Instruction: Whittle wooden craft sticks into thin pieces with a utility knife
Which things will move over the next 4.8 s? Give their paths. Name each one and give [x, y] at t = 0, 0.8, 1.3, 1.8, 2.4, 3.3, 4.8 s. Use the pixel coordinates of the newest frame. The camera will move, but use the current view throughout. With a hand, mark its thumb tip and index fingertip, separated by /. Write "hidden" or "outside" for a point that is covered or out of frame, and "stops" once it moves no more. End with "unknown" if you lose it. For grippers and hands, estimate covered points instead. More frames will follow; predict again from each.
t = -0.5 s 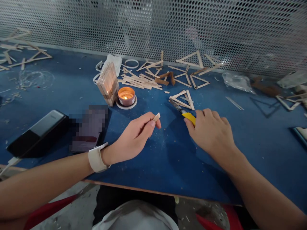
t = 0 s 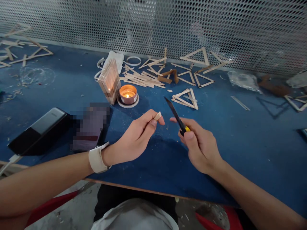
short wooden craft stick: [157, 117] [158, 121] [164, 130] [166, 127] [165, 129] [162, 124] [165, 133]
yellow and black utility knife: [182, 127] [173, 139] [174, 145] [177, 140] [176, 141] [176, 142] [174, 140]
left hand: [157, 119]/[162, 127] [157, 126]/[157, 135] [158, 136]/[161, 143] [163, 130]/[164, 141] [164, 136]/[162, 146] [161, 132]/[160, 144] [166, 138]/[164, 148]
right hand: [183, 129]/[172, 121] [171, 142]/[165, 141] [170, 148]/[172, 156] [172, 142]/[175, 151] [171, 145]/[176, 155] [172, 146]/[176, 156] [173, 143]/[176, 158]

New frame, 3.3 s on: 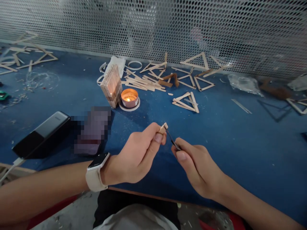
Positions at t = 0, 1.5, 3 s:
short wooden craft stick: [163, 128] [166, 137] [165, 131]
left hand: [161, 136]/[160, 148] [166, 142]/[164, 152] [164, 134]/[163, 147]

